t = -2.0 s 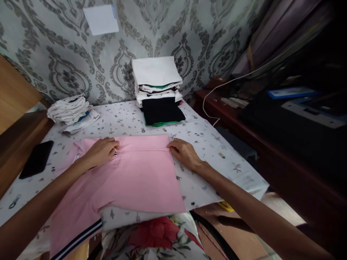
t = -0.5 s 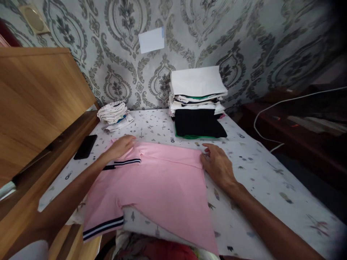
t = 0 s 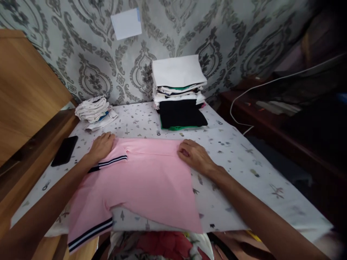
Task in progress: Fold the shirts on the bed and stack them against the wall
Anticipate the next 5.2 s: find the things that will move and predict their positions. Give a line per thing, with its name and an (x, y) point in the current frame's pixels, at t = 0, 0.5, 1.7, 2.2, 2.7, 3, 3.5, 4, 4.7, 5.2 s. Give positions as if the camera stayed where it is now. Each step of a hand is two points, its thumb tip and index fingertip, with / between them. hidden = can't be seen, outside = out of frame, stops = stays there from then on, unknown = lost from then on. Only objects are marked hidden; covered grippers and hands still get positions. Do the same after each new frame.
pink polo shirt with striped cuffs: (140, 177) (138, 177) (140, 178) (140, 175) (136, 165) (137, 165) (135, 163) (139, 163) (143, 165) (145, 163)
left hand: (112, 141)/(114, 141) (160, 151)/(163, 139) (106, 188)/(100, 190) unknown
right hand: (181, 151)/(182, 155) (194, 137)/(193, 139) (189, 226)/(175, 202) (201, 231)/(184, 221) (185, 179)/(185, 181) (178, 178)/(181, 179) (183, 182)/(188, 184) (183, 178)/(182, 173) (180, 178)/(181, 170) (180, 177)/(181, 170)

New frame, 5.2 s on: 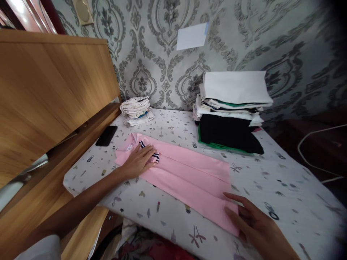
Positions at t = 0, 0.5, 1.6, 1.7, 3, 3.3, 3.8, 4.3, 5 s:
pink polo shirt with striped cuffs: (176, 171) (176, 172) (166, 165) (166, 165) (163, 163) (161, 162) (160, 161) (159, 162) (156, 164)
left hand: (155, 163)/(157, 151) (151, 161)/(154, 149) (204, 205)/(212, 209) (205, 205)/(213, 209) (199, 176)/(201, 176) (222, 175)/(222, 179) (221, 162)/(224, 166) (219, 164)/(225, 166) (172, 143)/(179, 147)

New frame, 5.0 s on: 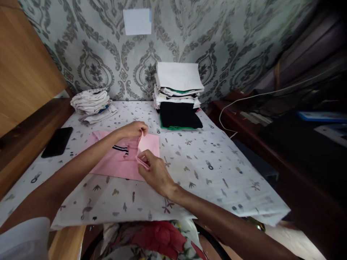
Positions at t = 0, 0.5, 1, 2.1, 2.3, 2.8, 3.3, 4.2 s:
pink polo shirt with striped cuffs: (126, 157) (124, 154) (124, 157) (125, 154) (125, 155) (125, 155) (124, 155) (101, 150)
left hand: (137, 134)/(144, 136) (129, 136)/(137, 139) (136, 136)/(140, 138) (143, 183)/(142, 178) (145, 182)/(145, 178) (147, 186)/(153, 177) (150, 182)/(156, 177) (81, 159)/(86, 161)
right hand: (141, 166)/(139, 162) (129, 168)/(125, 164) (121, 181)/(117, 174) (156, 137)/(156, 137) (154, 138)/(156, 138) (155, 137)/(157, 138) (154, 137)/(149, 135) (105, 123)/(105, 121)

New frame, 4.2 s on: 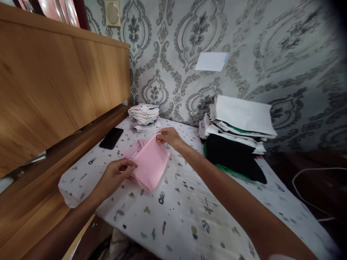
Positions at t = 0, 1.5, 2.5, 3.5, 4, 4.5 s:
pink polo shirt with striped cuffs: (148, 162) (146, 163) (149, 161) (197, 161) (318, 132) (264, 153)
left hand: (137, 165)/(137, 168) (148, 184)/(156, 172) (133, 177)/(146, 170) (153, 143)/(154, 142) (232, 131)/(253, 127) (210, 147)/(226, 148)
right hand: (155, 136)/(156, 135) (148, 154)/(147, 144) (161, 164)/(156, 152) (204, 162)/(198, 162) (306, 148)/(293, 138) (266, 169)/(257, 162)

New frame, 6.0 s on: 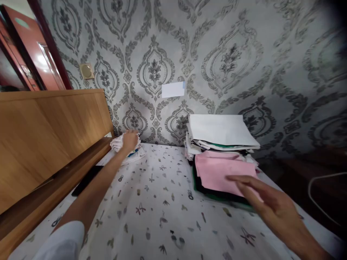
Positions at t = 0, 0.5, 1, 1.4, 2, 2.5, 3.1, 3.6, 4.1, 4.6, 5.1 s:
white shirt with red lattice pattern: hidden (129, 135) (145, 163) (157, 205) (163, 217) (132, 251) (147, 201) (143, 211) (139, 222) (138, 226) (139, 259)
left hand: (138, 139)/(140, 137) (122, 134)/(123, 135) (154, 120)/(150, 127) (151, 146)/(144, 153) unknown

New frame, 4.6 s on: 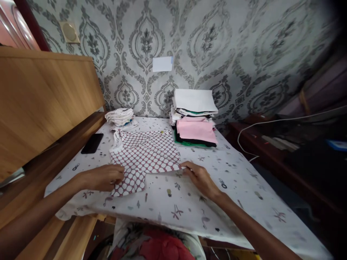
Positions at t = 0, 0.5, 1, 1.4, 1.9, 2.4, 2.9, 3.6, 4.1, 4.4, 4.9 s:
white shirt with red lattice pattern: (144, 154) (146, 167) (142, 173) (142, 163) (144, 165) (143, 166) (144, 167) (143, 160) (144, 156) stops
left hand: (108, 184)/(114, 187) (120, 176)/(120, 179) (127, 152)/(134, 147) (122, 122)/(124, 119) (130, 143)/(131, 139) (126, 139)/(127, 136) (139, 127)/(143, 127) (142, 124)/(143, 125) (133, 121)/(139, 120) (131, 124)/(134, 126) (129, 122)/(126, 124)
right hand: (185, 168)/(179, 169) (175, 179)/(173, 185) (158, 149)/(155, 148) (155, 146)/(150, 143) (159, 138)/(157, 135) (156, 141)/(155, 137) (158, 140)/(157, 137) (143, 127)/(142, 122) (146, 126)/(145, 125) (145, 126)/(143, 126) (148, 127)/(144, 126)

